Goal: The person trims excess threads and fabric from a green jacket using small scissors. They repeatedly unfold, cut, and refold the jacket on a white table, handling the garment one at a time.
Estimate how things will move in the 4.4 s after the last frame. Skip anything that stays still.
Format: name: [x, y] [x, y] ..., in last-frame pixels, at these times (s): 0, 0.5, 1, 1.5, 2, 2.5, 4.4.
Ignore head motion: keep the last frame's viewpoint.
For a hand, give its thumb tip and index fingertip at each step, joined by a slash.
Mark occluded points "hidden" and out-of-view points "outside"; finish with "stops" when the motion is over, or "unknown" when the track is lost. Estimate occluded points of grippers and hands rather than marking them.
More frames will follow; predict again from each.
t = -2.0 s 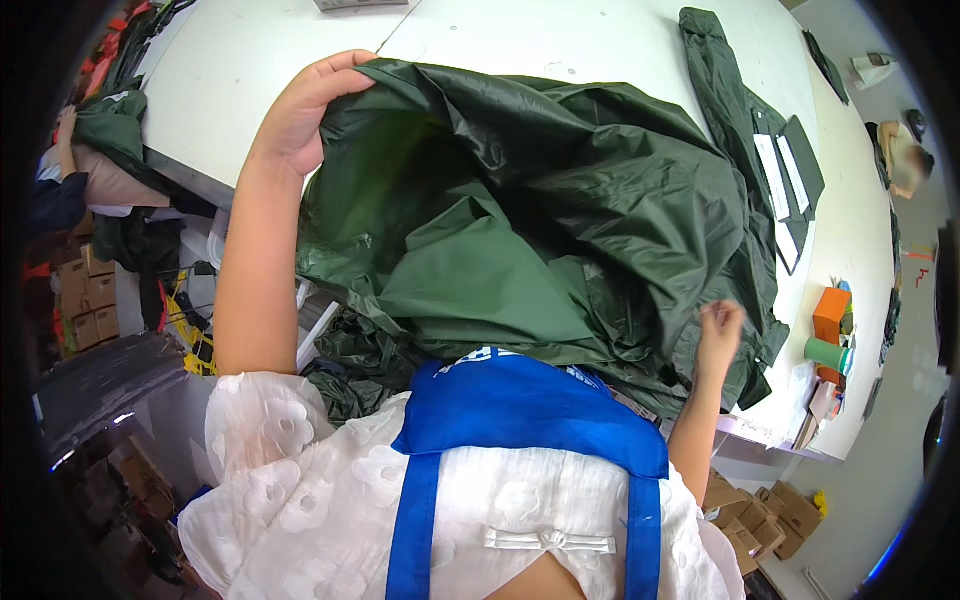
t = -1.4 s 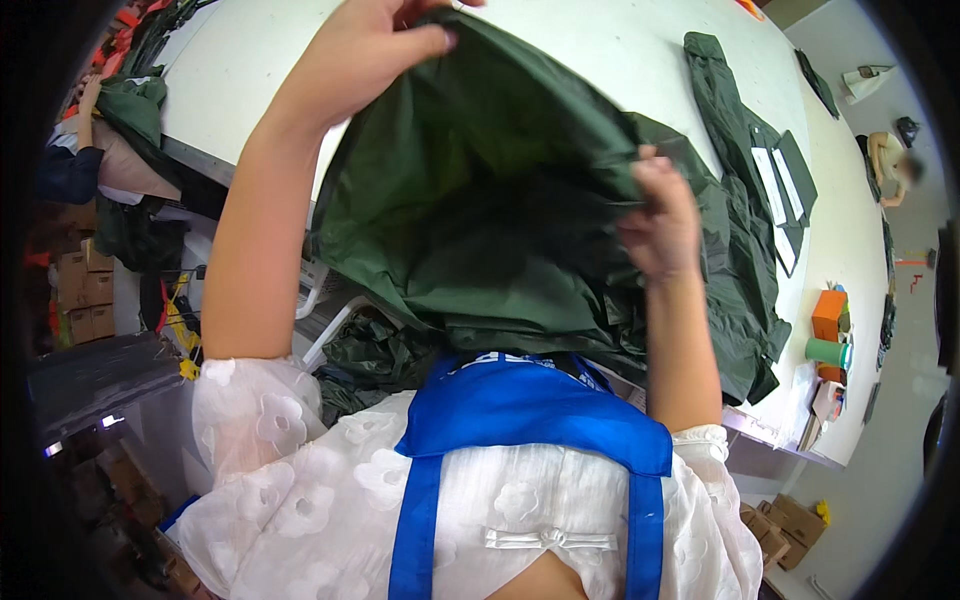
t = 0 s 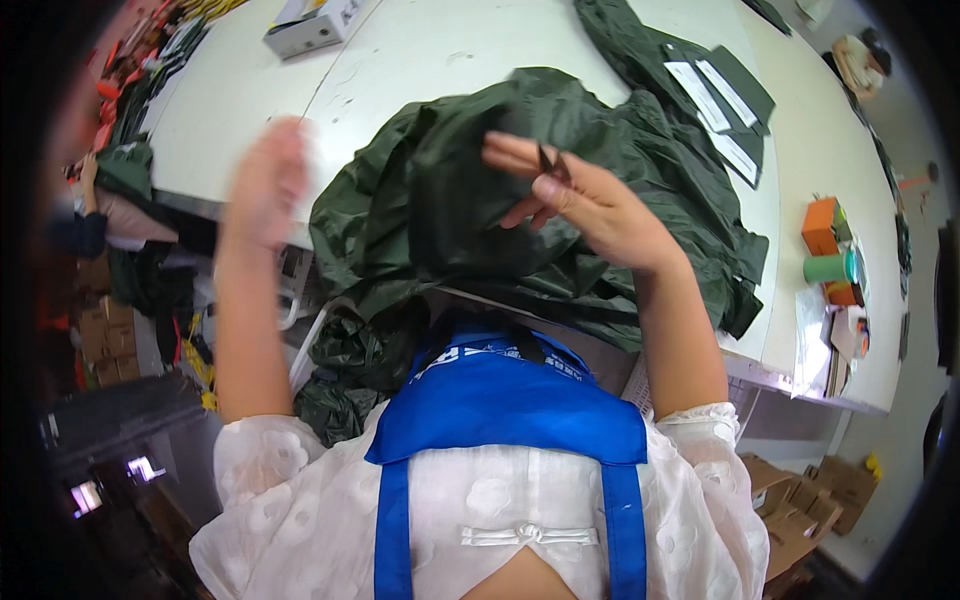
green jacket: [540, 210] [552, 204] [544, 127] [514, 108] [507, 166] [510, 174] [539, 21]
small thread scissors: [552, 165] [734, 208] [810, 240] [705, 268] [775, 285] [798, 299] hidden
left hand: [300, 147]/[311, 142] [392, 240]/[405, 213] [315, 105]/[309, 107] [345, 127]/[344, 112] [324, 140]/[349, 158] [281, 192]/[298, 189] outside
right hand: [560, 168]/[525, 140] [729, 318]/[734, 322] [793, 229]/[781, 224] [707, 253]/[702, 243] [800, 272]/[799, 261] [815, 285]/[820, 272] unknown

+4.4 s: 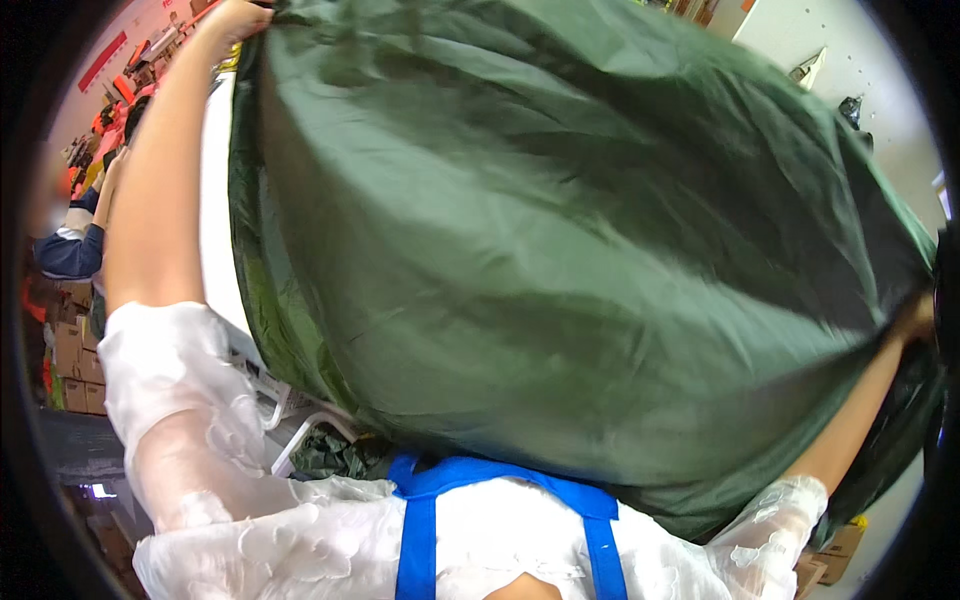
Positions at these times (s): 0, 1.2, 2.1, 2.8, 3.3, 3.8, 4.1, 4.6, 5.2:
green jacket: [555, 240] [519, 259] [504, 303] [553, 333] [566, 351] [564, 353] [572, 383] [531, 334] [507, 333]
small thread scissors: hidden [841, 379] hidden [718, 510] [625, 539] hidden hidden hidden [597, 436]
left hand: [266, 18]/[270, 2] [248, 156]/[249, 166] [334, 325]/[319, 296] [446, 355]/[458, 311] [574, 454]/[610, 455] [572, 466]/[598, 453] [578, 487]/[598, 468] [561, 462]/[558, 466] [430, 286]/[402, 266]

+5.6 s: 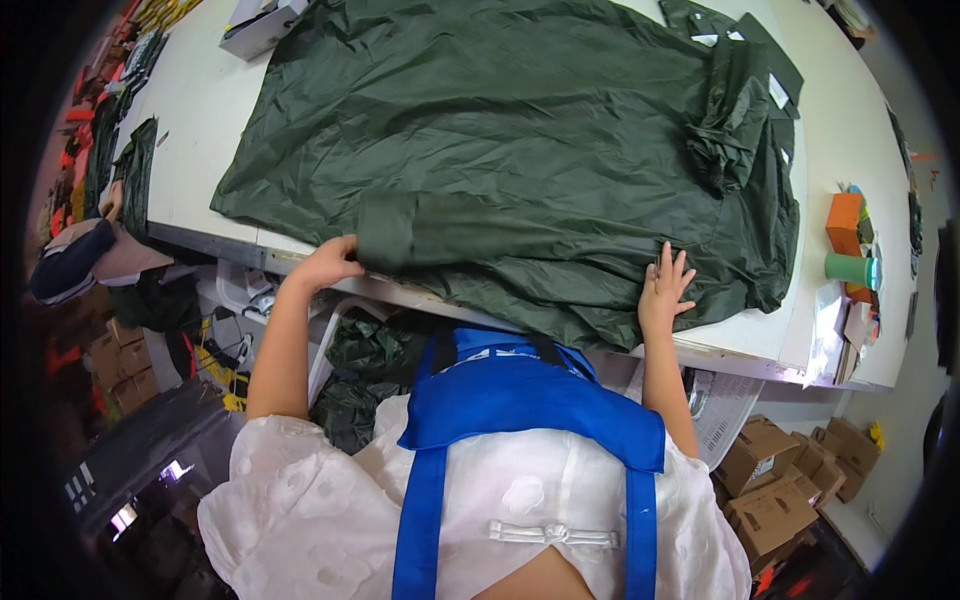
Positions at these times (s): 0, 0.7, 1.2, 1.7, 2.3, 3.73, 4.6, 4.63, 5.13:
green jacket: [518, 157] [510, 163] [494, 160] [476, 150] [499, 148] [501, 170] [530, 170] [525, 170] [510, 180]
small thread scissors: [654, 273] [621, 293] [619, 288] [673, 254] [699, 276] [691, 271] [652, 367] [651, 366] [762, 254]
white KANIU cardboard box: [264, 24] [264, 24] [264, 24] [264, 24] [264, 4] [260, 19] stops
left hand: [363, 267]/[373, 248] [358, 157]/[362, 161] [401, 224]/[379, 189] [382, 123]/[373, 103] [304, 24]/[285, 19] [438, 176]/[423, 127] [304, 258]/[271, 258] [302, 261]/[274, 257] [273, 162]/[270, 156]
right hand: [650, 267]/[666, 245] [625, 288]/[633, 255] [629, 285]/[626, 251] [677, 255]/[681, 225] [701, 268]/[709, 248] [693, 269]/[699, 239] [661, 364]/[655, 342] [662, 362]/[656, 341] [754, 260]/[755, 255]

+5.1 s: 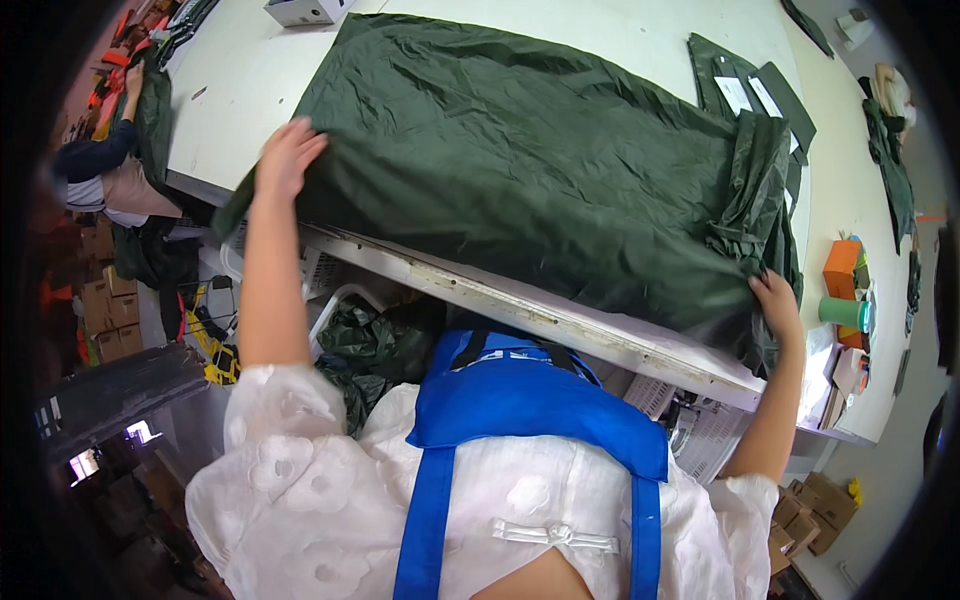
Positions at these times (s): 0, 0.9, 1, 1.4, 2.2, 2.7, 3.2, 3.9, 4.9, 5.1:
green jacket: [533, 180] [519, 172] [537, 166] [540, 154] [470, 144] [455, 123] [412, 147] [429, 148] [519, 165] [546, 178]
small thread scissors: [759, 279] [768, 225] [769, 220] [722, 218] [587, 219] [599, 220] [568, 248] [539, 279] [715, 195] [755, 114]
left hand: [310, 131]/[307, 127] [513, 209]/[517, 175] [507, 209]/[512, 176] [494, 206]/[502, 175] [327, 161]/[335, 145] [335, 122]/[350, 123] [280, 200]/[283, 192] [280, 181]/[279, 185] [390, 198]/[390, 165] [479, 154]/[485, 115]
right hand: [751, 285]/[753, 280] [740, 222]/[755, 228] [754, 216]/[760, 223] [714, 149]/[705, 140] [599, 221]/[585, 191] [609, 225]/[593, 193] [564, 245]/[559, 203] [552, 281]/[533, 256] [705, 196]/[717, 184] [749, 121]/[766, 115]

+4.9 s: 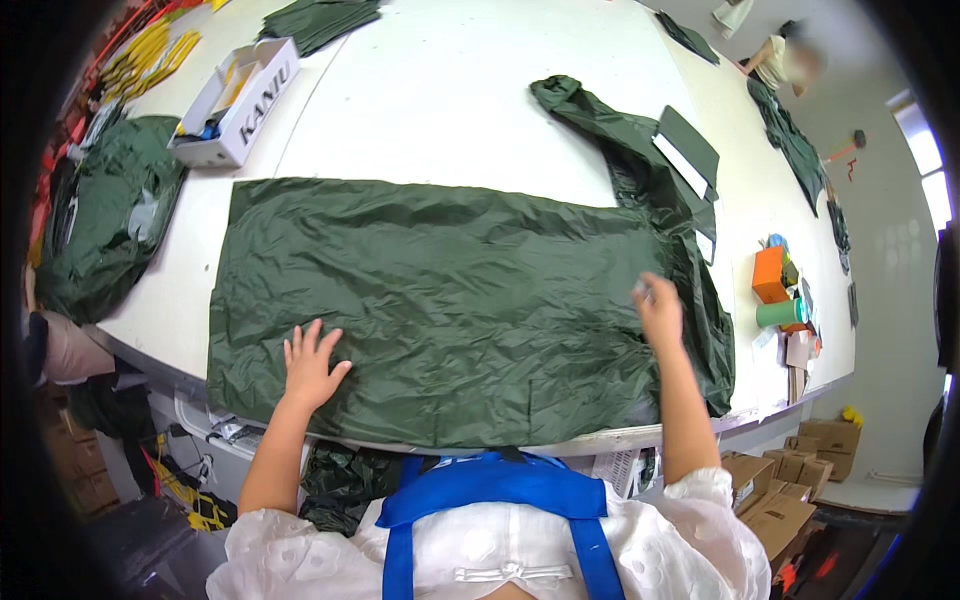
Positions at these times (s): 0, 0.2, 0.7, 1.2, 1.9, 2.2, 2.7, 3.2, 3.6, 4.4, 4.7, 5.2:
green jacket: [458, 307] [484, 309] [562, 308] [562, 313] [532, 313] [543, 305] [547, 302] [546, 301] [549, 298] [556, 313] [564, 316] [569, 308]
small thread scissors: [645, 289] [665, 186] [608, 338] [672, 326] [636, 240] [643, 248] [646, 254] [626, 272] [649, 277] [702, 267] [726, 270] [726, 270]
left hand: [346, 367]/[335, 332] [421, 316]/[419, 274] [552, 165]/[544, 167] [401, 291]/[393, 273] [621, 278]/[608, 255] [623, 271]/[613, 256] [617, 265]/[611, 266] [621, 267]/[615, 266] [617, 260]/[610, 259] [620, 254]/[612, 248] [607, 220]/[604, 221] [610, 211]/[605, 192]
right hand: [636, 293]/[646, 277] [665, 196]/[681, 183] [625, 319]/[621, 300] [687, 316]/[685, 303] [629, 244]/[625, 247] [632, 249]/[629, 251] [640, 254]/[637, 252] [642, 272]/[655, 270] [661, 274]/[671, 264] [691, 276]/[711, 257] [696, 319]/[697, 301] [636, 274]/[639, 245]

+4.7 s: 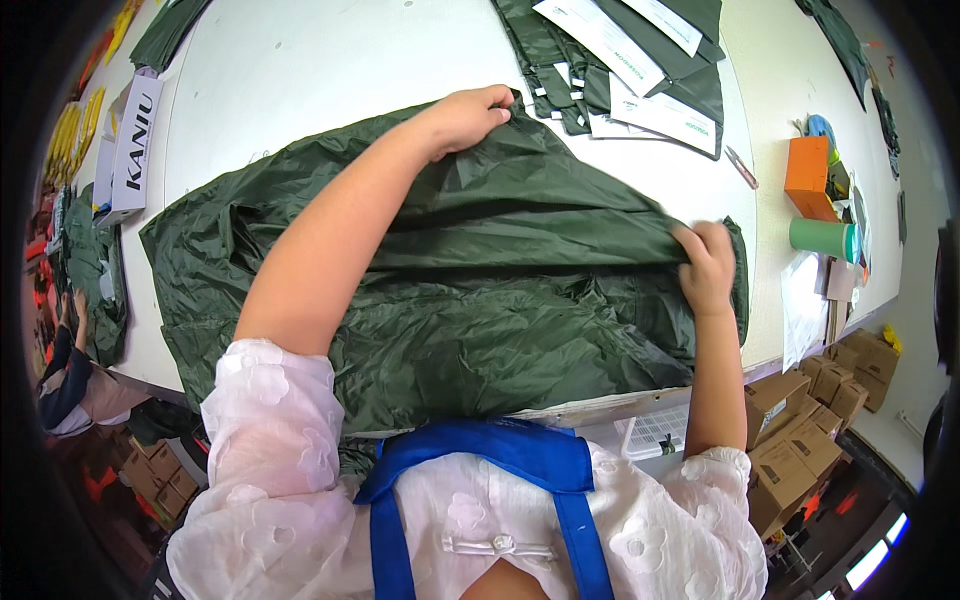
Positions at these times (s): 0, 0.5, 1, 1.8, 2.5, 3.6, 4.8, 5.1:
green jacket: [450, 277] [448, 270] [335, 300] [286, 349] [289, 353] [342, 283] [349, 267] [349, 271]
left hand: [509, 114]/[509, 115] [510, 100]/[498, 72] [259, 239]/[252, 228] [349, 372]/[289, 365] [337, 372]/[336, 365] [240, 243]/[226, 226] [252, 166]/[260, 148] [262, 171]/[261, 150]
right hand: [681, 257]/[680, 231] [554, 200]/[557, 149] [425, 197]/[424, 167] [441, 267]/[458, 265] [414, 312]/[419, 311] [547, 73]/[563, 77] [548, 101]/[542, 69] [554, 102]/[548, 83]

